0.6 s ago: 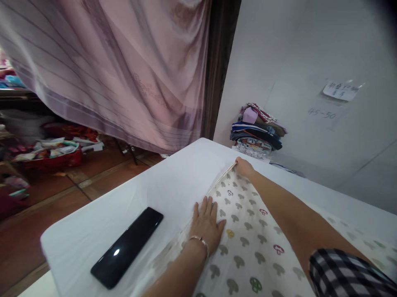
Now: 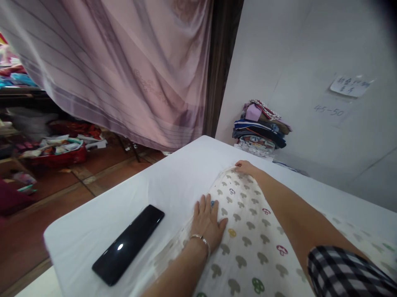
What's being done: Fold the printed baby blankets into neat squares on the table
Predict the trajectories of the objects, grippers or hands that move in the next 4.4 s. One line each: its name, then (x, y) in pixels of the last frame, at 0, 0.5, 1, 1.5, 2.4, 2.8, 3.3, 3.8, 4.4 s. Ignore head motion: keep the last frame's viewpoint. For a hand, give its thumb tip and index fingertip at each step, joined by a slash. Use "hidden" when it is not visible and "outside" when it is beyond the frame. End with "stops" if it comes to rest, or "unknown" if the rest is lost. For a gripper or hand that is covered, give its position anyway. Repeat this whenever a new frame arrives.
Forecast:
white mushroom-print baby blanket: (264, 243) (262, 243) (266, 249) (284, 263) (311, 277) (311, 275) (314, 279) (312, 274) (314, 275)
right hand: (236, 170)/(235, 167) (235, 167)/(235, 168) (234, 173)/(235, 166) (241, 181)/(244, 173) (297, 197)/(295, 198) (297, 193)/(294, 194) (337, 214)/(328, 210) (331, 212)/(329, 211) (323, 209)/(326, 208)

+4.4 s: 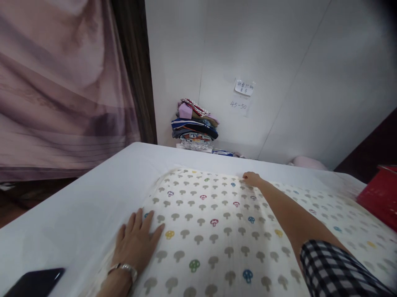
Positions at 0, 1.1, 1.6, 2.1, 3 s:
white mushroom-print baby blanket: (239, 231) (243, 231) (240, 232) (253, 230) (261, 240)
right hand: (242, 179)/(244, 178) (261, 181)/(263, 180) (271, 187)/(269, 183) (279, 194)/(277, 188) (280, 209)/(276, 198)

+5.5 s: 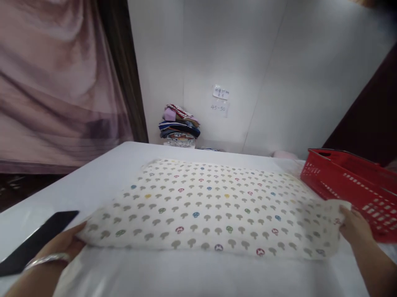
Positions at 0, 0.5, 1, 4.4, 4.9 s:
white mushroom-print baby blanket: hidden (193, 210) (182, 197) (214, 138) (223, 198)

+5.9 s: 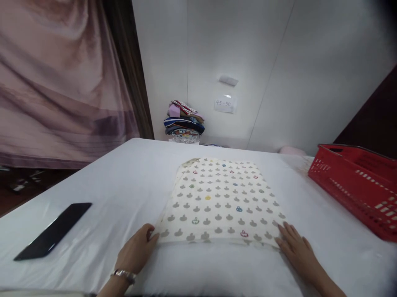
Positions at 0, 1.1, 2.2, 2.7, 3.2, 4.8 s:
left hand: (155, 234)/(153, 235) (208, 242)/(209, 242) (187, 185)/(188, 183) (196, 173)/(193, 169) (193, 163)/(194, 160) (190, 166)/(191, 162)
right hand: (280, 242)/(278, 227) (245, 246)/(237, 243) (231, 217)/(225, 211) (211, 203)/(209, 193) (211, 203)/(208, 193) (200, 166)/(201, 161)

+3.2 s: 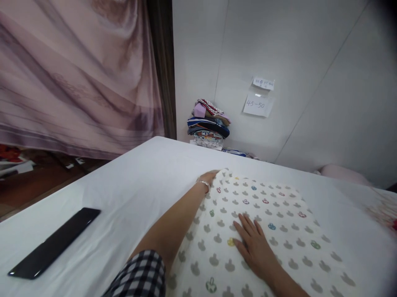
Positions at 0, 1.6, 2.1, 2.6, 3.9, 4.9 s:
white mushroom-print baby blanket: (251, 227) (245, 229) (242, 223) (241, 225) (242, 227) (244, 226)
left hand: (216, 175)/(217, 172) (212, 178)/(214, 172) (214, 164)/(213, 169) (211, 166)/(209, 167) (214, 168)/(210, 169) (220, 165)/(215, 166)
right hand: (237, 242)/(233, 223) (224, 182)/(226, 173) (213, 169)/(220, 161) (213, 172)/(217, 161) (293, 188)/(295, 194) (291, 188)/(293, 189)

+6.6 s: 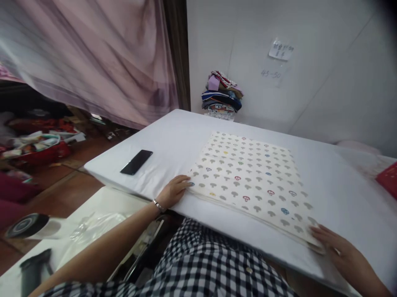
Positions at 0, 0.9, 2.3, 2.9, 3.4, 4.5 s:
left hand: (183, 188)/(192, 185) (188, 184)/(186, 186) (191, 179)/(188, 171) (194, 185)/(191, 190) (192, 179)/(189, 184) (192, 178)/(190, 181)
right hand: (321, 243)/(310, 234) (249, 213)/(245, 209) (192, 184)/(192, 180) (203, 171)/(203, 170) (198, 180)/(196, 181) (197, 190)/(192, 181)

